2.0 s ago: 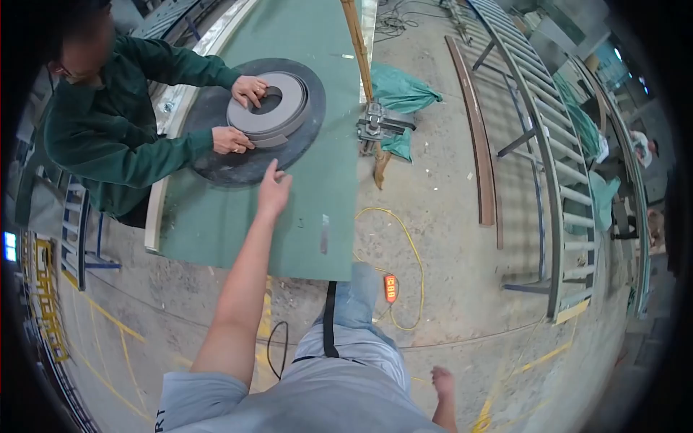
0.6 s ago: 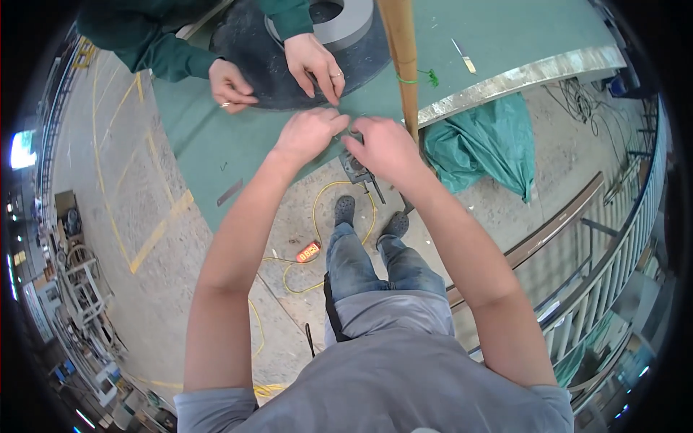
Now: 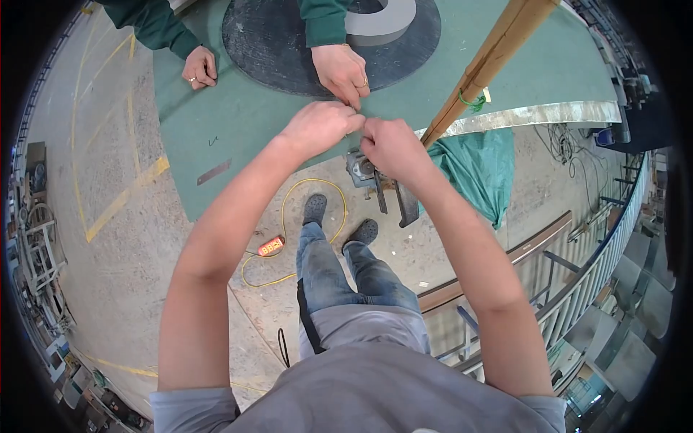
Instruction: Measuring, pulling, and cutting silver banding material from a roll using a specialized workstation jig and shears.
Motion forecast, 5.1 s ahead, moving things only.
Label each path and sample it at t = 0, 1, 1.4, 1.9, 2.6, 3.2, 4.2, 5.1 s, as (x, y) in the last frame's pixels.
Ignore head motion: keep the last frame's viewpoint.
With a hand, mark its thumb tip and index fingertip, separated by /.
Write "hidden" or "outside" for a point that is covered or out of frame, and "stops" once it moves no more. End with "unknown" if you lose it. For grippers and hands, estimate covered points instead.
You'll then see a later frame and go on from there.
silver-gray edge banding strip: (358, 115) (356, 97) (364, 88) (363, 86) (367, 102) (381, 143) (375, 143) (382, 168)
left hand: (346, 127)/(352, 125) (361, 135)/(365, 134) (348, 73)/(338, 64) (371, 99)/(374, 100) (366, 102)/(373, 105) (352, 91)/(361, 91) (345, 109)/(332, 96) (369, 150)/(367, 150)
right hand: (368, 139)/(374, 139) (379, 146)/(384, 146) (368, 113)/(382, 118) (371, 113)/(387, 117) (385, 160)/(397, 166) (389, 175)/(404, 183) (390, 179)/(402, 184) (386, 182)/(393, 184)

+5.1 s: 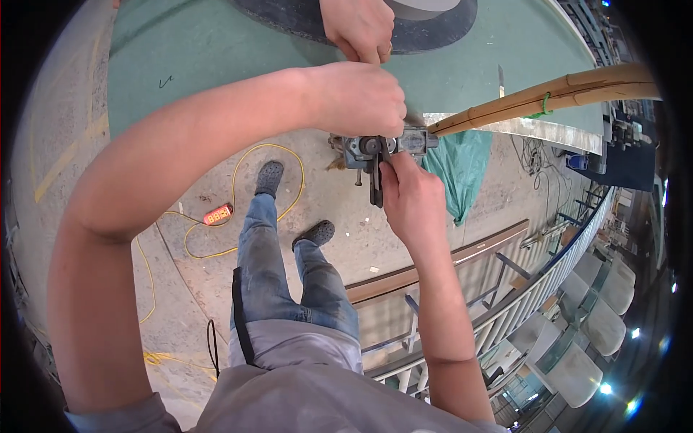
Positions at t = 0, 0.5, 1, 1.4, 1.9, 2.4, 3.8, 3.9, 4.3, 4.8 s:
silver-gray edge banding strip: (384, 149) (388, 153) (390, 134) (392, 135) (396, 135) (397, 132) (394, 133) (394, 137) (398, 143) (401, 156)
left hand: (373, 123)/(370, 123) (370, 124)/(375, 121) (384, 186)/(369, 184) (383, 184)/(375, 183) (385, 189)/(378, 193) (390, 195)/(381, 197) (379, 202)/(382, 190) (374, 207)/(379, 196) (383, 190)/(397, 194) (386, 189)/(396, 199)
right hand: (386, 167)/(393, 171) (390, 170)/(397, 175) (390, 168)/(406, 182) (394, 166)/(411, 179) (397, 164)/(415, 176) (395, 169)/(411, 187) (388, 158)/(400, 172) (386, 164)/(399, 176) (385, 169)/(397, 174) (405, 178)/(406, 185)

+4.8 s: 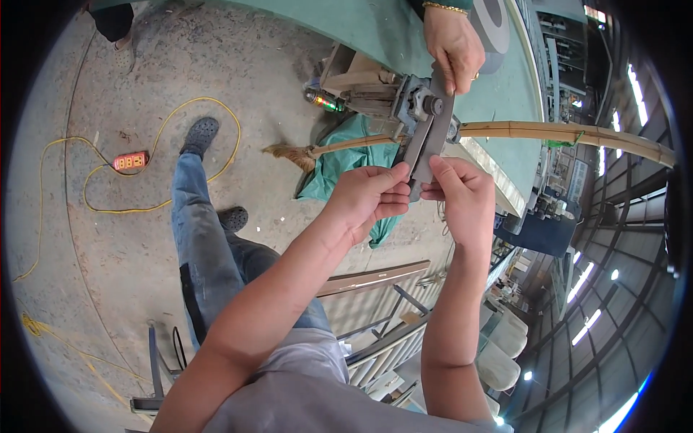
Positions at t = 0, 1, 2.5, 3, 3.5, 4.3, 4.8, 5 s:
silver-gray edge banding strip: (434, 135) (436, 134) (435, 118) (431, 138) (433, 122) (427, 144) (434, 141) (435, 142)
left hand: (401, 164)/(403, 179) (401, 171)/(405, 181) (400, 165)/(396, 180) (387, 184)/(390, 197) (397, 171)/(399, 185) (381, 199)/(385, 212) (399, 198)/(407, 199) (399, 199)/(407, 203)
right hand: (436, 157)/(426, 165) (433, 162)/(424, 172) (421, 151)/(424, 179) (413, 177)/(410, 199) (409, 176)/(412, 197) (397, 209)/(395, 227) (408, 217)/(400, 219) (407, 217)/(400, 219)

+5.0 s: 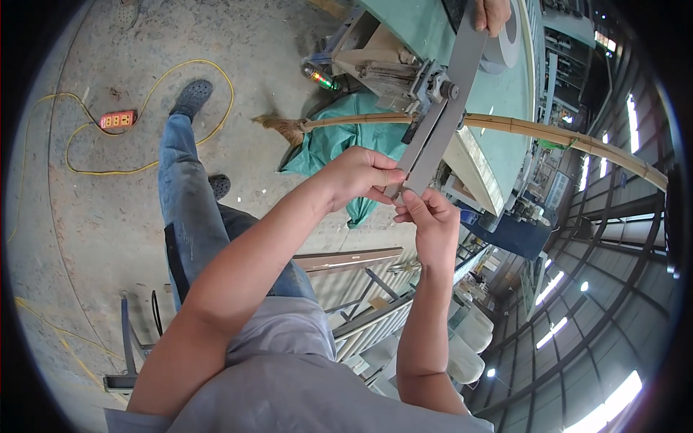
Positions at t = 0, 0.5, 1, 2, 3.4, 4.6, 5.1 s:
silver-gray edge banding strip: (442, 124) (442, 120) (430, 115) (526, 143) (562, 47) hidden outside
left hand: (401, 173)/(407, 178) (402, 176)/(405, 179) (390, 169)/(391, 166) (435, 71)/(408, 67) outside outside outside
right hand: (408, 191)/(400, 193) (407, 192)/(402, 201) (409, 170)/(407, 181) (383, 158)/(380, 172) (494, 154)/(476, 171) (440, 119)/(430, 112) (406, 149)/(396, 143)

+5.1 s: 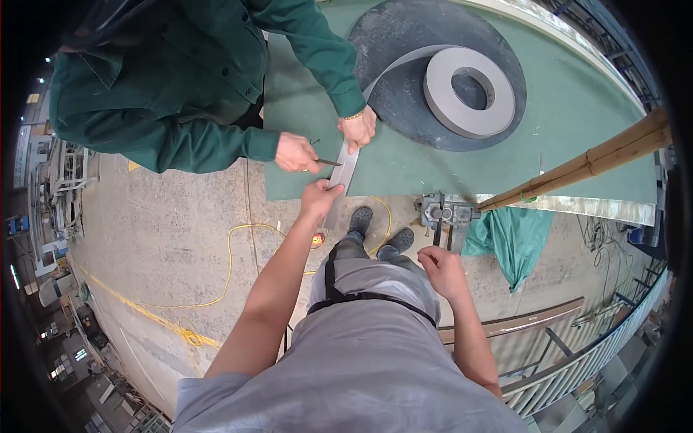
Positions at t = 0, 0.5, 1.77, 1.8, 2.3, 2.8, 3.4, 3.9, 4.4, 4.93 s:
silver-gray edge banding strip: (344, 173) (344, 180) (364, 182) (363, 181) (359, 181) (370, 177) (468, 68) stops
left hand: (342, 185)/(338, 186) (342, 186)/(337, 189) (332, 181)/(326, 181) (331, 181)/(326, 181) (334, 181)/(327, 182) (334, 181)/(336, 178) (332, 168)/(334, 135) (332, 210)/(334, 199) (306, 247)/(305, 242) (313, 239)/(313, 235)
right hand: (423, 257)/(422, 254) (429, 263)/(429, 261) (430, 243)/(433, 248) (430, 242)/(432, 247) (432, 244)/(435, 248) (432, 244)/(437, 247) (414, 221)/(410, 208) (451, 237)/(452, 223) (455, 239)/(454, 228) (457, 236)/(450, 239)

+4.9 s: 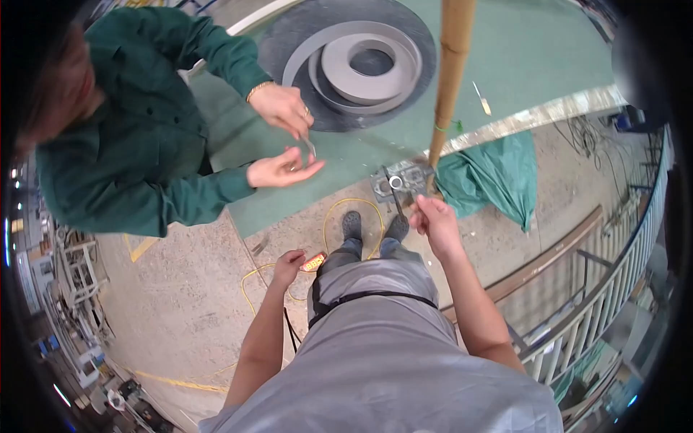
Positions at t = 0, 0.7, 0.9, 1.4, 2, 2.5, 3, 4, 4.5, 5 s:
silver-gray edge banding strip: (303, 135) (303, 135) (330, 126) (360, 149) (379, 144) (380, 151) (379, 155) (371, 147) (362, 145) (362, 138)
left hand: (305, 257)/(304, 253) (317, 222)/(316, 217) (301, 128)/(296, 111) (353, 122)/(350, 112) (363, 152)/(362, 142) (372, 161)/(376, 154) (375, 146)/(379, 136) (372, 137)/(374, 135) (371, 139)/(373, 137) (373, 143)/(380, 140)
right hand: (419, 199)/(414, 205) (390, 163)/(394, 159) (331, 124)/(345, 121) (356, 149)/(365, 153) (377, 144)/(381, 142) (378, 151)/(380, 147) (383, 153)/(386, 151) (380, 146)/(390, 150) (376, 146)/(384, 150) (381, 152)/(387, 158)

